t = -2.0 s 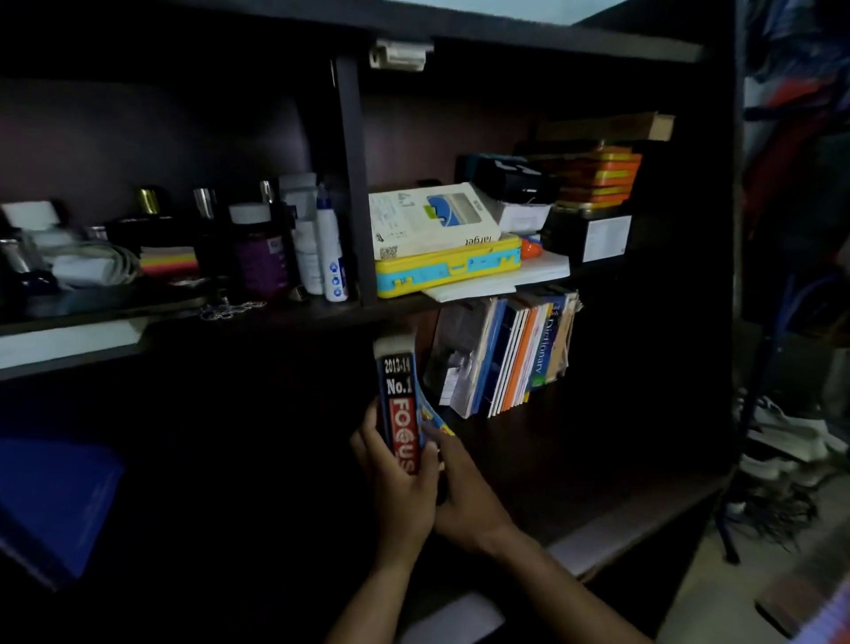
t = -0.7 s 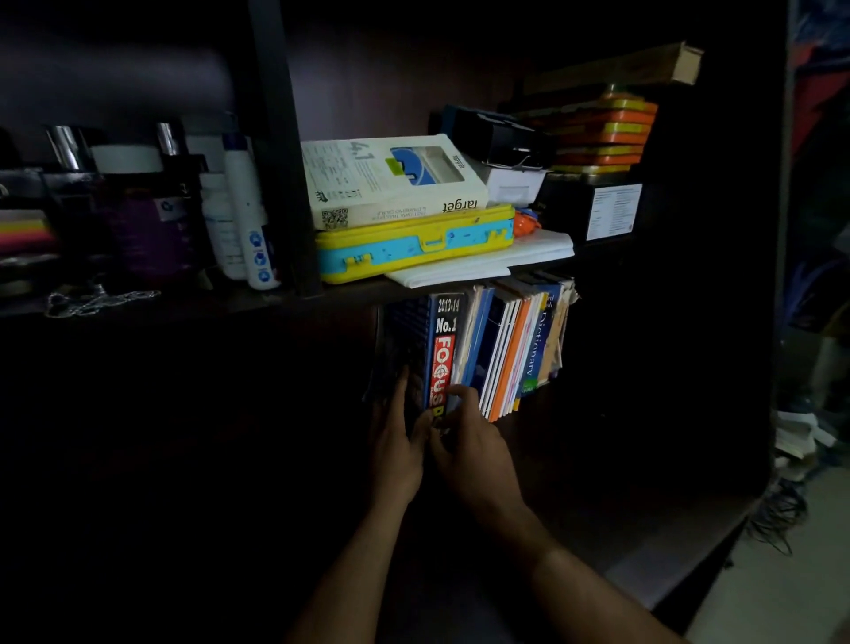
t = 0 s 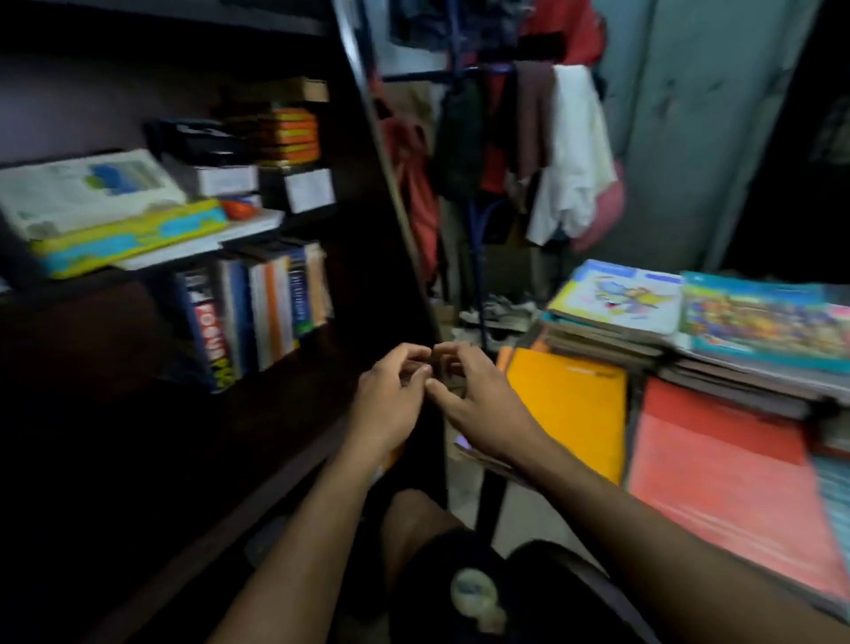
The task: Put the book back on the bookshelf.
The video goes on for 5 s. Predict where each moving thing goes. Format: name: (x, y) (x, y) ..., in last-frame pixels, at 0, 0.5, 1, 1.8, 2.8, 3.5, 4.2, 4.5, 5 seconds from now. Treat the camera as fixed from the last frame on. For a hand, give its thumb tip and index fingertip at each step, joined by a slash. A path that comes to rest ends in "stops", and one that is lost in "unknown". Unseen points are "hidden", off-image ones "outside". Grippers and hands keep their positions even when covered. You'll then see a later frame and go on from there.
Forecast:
teal checkered notebook: (837, 511) (837, 511) outside outside (42, 565) (53, 523) outside outside outside
left hand: (425, 368)/(432, 356) (547, 442)/(512, 396) outside outside outside outside outside outside outside
right hand: (427, 382)/(431, 355) (569, 480)/(582, 418) outside outside outside/(55, 484) outside outside outside outside

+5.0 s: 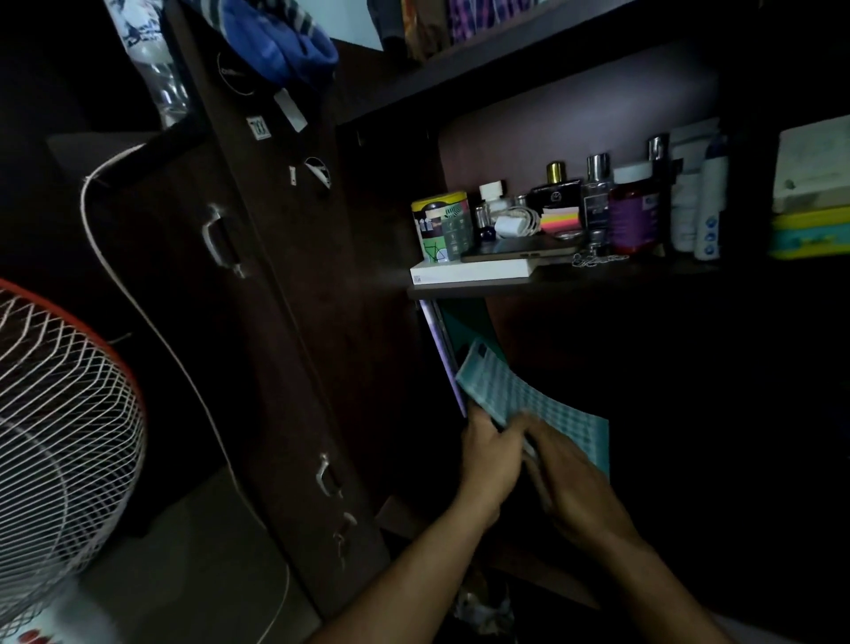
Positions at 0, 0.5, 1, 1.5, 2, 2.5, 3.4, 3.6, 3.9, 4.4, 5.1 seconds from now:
teal checkered notebook: (538, 412) (405, 397) (404, 391) (421, 392) (437, 354) (441, 341) (442, 325) (441, 325) (442, 326) (446, 337) hidden
dark green notebook: (467, 329) (467, 329) (471, 341) (489, 344) (491, 345) (482, 344) (480, 339) (482, 339) (483, 338) (490, 367) (490, 367)
blue notebook: (442, 352) (442, 352) (449, 333) (485, 336) (493, 336) (484, 333) (472, 327) (467, 323) (465, 325) (425, 337) hidden
left hand: (527, 407)/(503, 386) (420, 426)/(378, 396) (416, 430)/(398, 417) (426, 423)/(403, 407) (464, 385)/(455, 376) (447, 336)/(483, 342) (449, 325)/(468, 332) (456, 343)/(454, 332) (460, 345)/(449, 331) (457, 361)/(453, 358) unknown
right hand: (521, 449)/(516, 411) (493, 456)/(508, 421) (446, 384)/(477, 348) (468, 382)/(486, 344) (467, 385)/(488, 344) (460, 394)/(487, 346) (466, 389)/(485, 343) (470, 388)/(486, 345) (471, 385)/(485, 346) (479, 421)/(500, 378) unknown

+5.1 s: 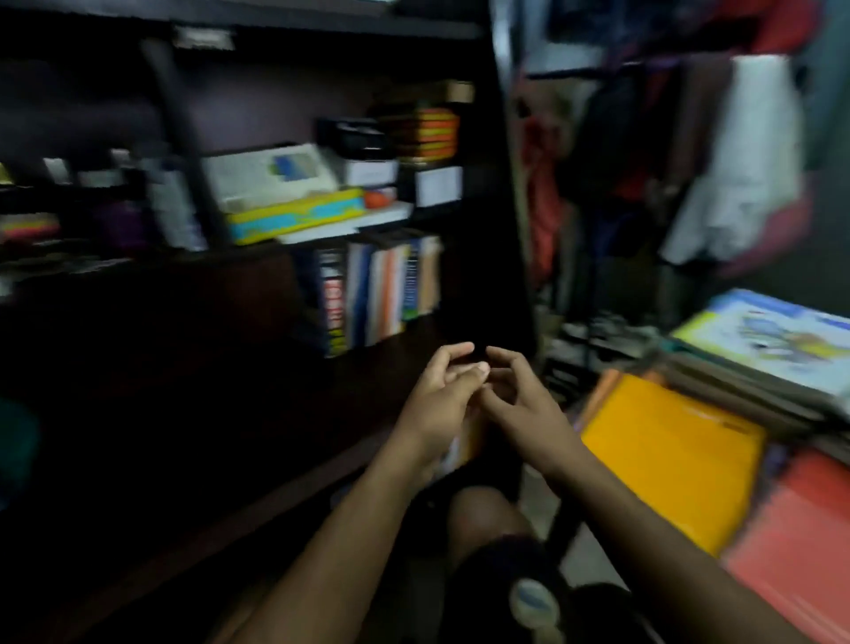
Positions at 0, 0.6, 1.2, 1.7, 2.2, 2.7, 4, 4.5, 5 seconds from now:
red notebook: (804, 544) (804, 544) outside outside outside outside (363, 380) (277, 361) outside
purple checkered notebook: hidden hidden (805, 466) (830, 492) outside (737, 394) (302, 402) (295, 408) (295, 408)
left hand: (483, 371)/(482, 352) (643, 465)/(608, 421) (840, 561)/(790, 488) outside/(844, 523) outside (798, 524)/(730, 439) (327, 407)/(305, 383) (252, 390)/(250, 383) outside
right hand: (474, 390)/(480, 355) (681, 531)/(700, 470) outside outside outside outside (402, 366)/(417, 354) (316, 344)/(331, 321) (53, 600)/(45, 503)

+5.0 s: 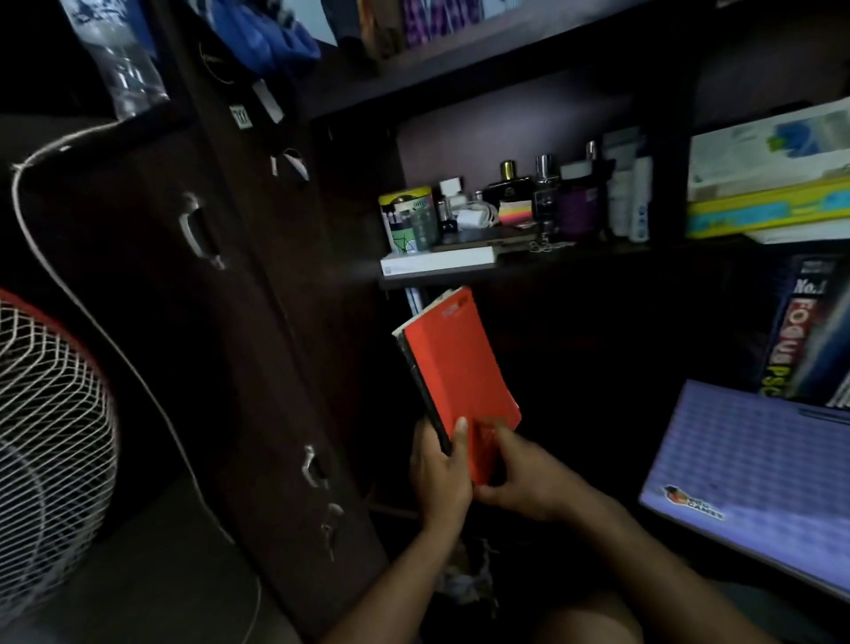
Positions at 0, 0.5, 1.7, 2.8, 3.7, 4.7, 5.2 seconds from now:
red notebook: (458, 378) (459, 345) (460, 335) stops
purple checkered notebook: (757, 478) (757, 478) (757, 478) hidden (791, 473) (428, 396) (386, 369)
left hand: (462, 414)/(450, 414) (470, 395)/(450, 365) (475, 383)/(461, 380) (456, 377)/(448, 378) (630, 461)/(605, 443) (441, 474)/(415, 430) (400, 426)/(382, 412)
right hand: (468, 491)/(476, 418) (466, 433)/(468, 381) (480, 403)/(474, 377) (464, 412)/(451, 381) (744, 577)/(720, 467) (484, 474)/(492, 442) (479, 435)/(474, 405)

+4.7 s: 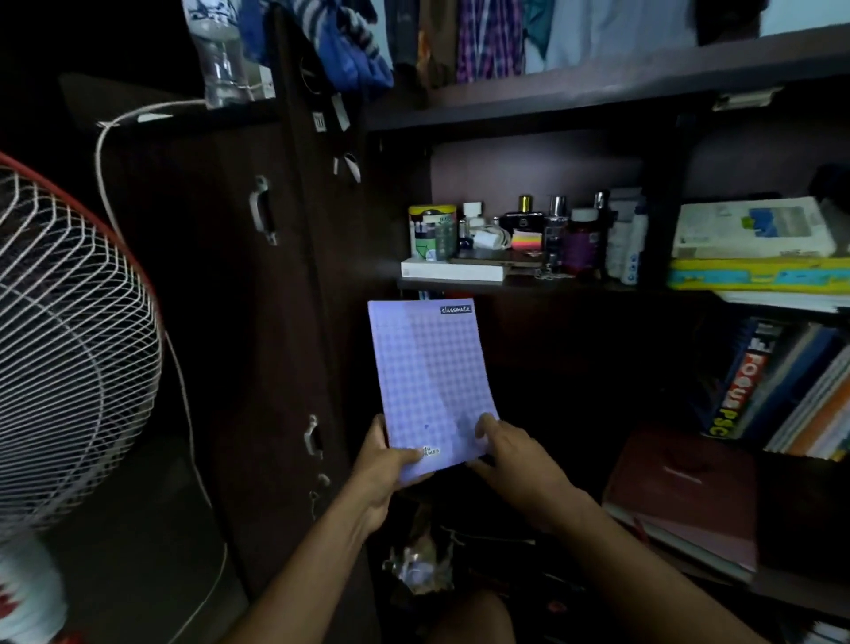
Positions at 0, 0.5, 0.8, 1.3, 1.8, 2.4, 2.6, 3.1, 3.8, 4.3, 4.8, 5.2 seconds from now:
red notebook: (461, 339) (461, 339) (461, 339) (461, 335) (464, 334) (478, 338) (482, 340) (476, 343) (469, 344) (471, 339) (475, 351) (475, 351)
purple checkered notebook: (432, 385) (394, 361) (404, 363) (397, 365) (396, 366) (423, 373) (424, 374) (432, 362) (436, 341) (434, 335) (436, 333) (439, 347)
left hand: (432, 455)/(414, 414) (398, 411)/(382, 397) (402, 407)/(389, 383) (403, 407)/(397, 395) (409, 405)/(403, 404) (420, 407)/(422, 413) (416, 414)/(421, 425) (444, 391)/(427, 369) (442, 361)/(434, 340) (443, 373)/(441, 365) (452, 394)/(451, 368) (589, 452)/(582, 441)
right hand: (469, 461)/(479, 435) (465, 431)/(464, 405) (460, 415)/(471, 386) (437, 382)/(462, 356) (450, 375)/(476, 354) (476, 381)/(482, 379) (478, 385)/(484, 374) (462, 381)/(477, 370) (450, 394)/(463, 388) (462, 404)/(452, 393) (484, 443)/(463, 421) (660, 493)/(687, 472)

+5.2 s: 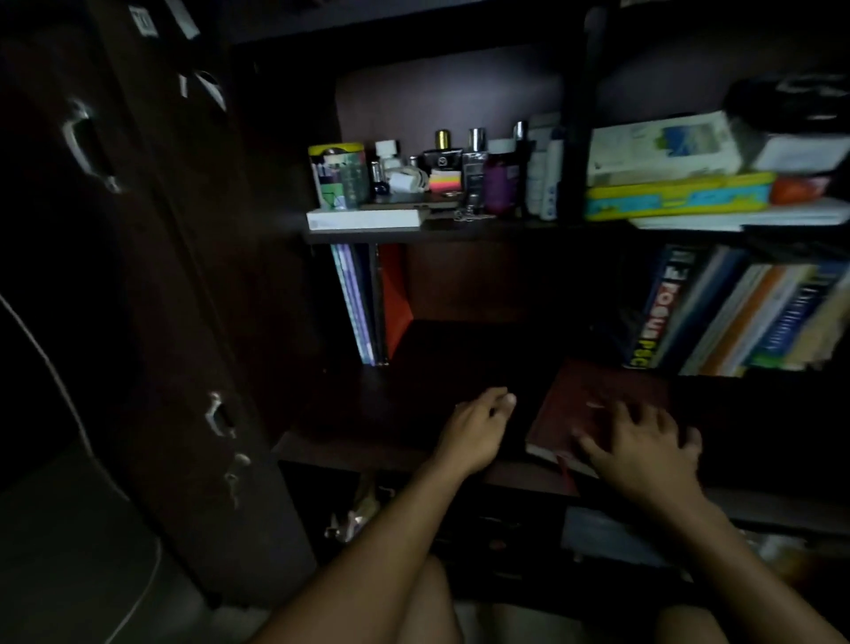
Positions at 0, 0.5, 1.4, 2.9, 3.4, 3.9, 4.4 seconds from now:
thick FOCUS PSC book: (657, 308) (657, 308) (657, 308) (655, 303) (636, 303) (618, 300) (605, 296)
maroon hardcover diary: (598, 418) (511, 394) (600, 337) (769, 368) (777, 367) (738, 359) (693, 324)
left hand: (511, 396)/(507, 386) (506, 393)/(491, 397) (611, 368)/(571, 336) (639, 354)/(618, 301) (644, 344)/(610, 299) (628, 331)/(591, 294) (615, 329)/(579, 291)
right hand: (578, 428)/(604, 404) (507, 433)/(530, 397) (582, 398)/(589, 346) (714, 399)/(741, 384) (713, 397)/(746, 380) (676, 392)/(694, 381) (637, 340)/(679, 329)

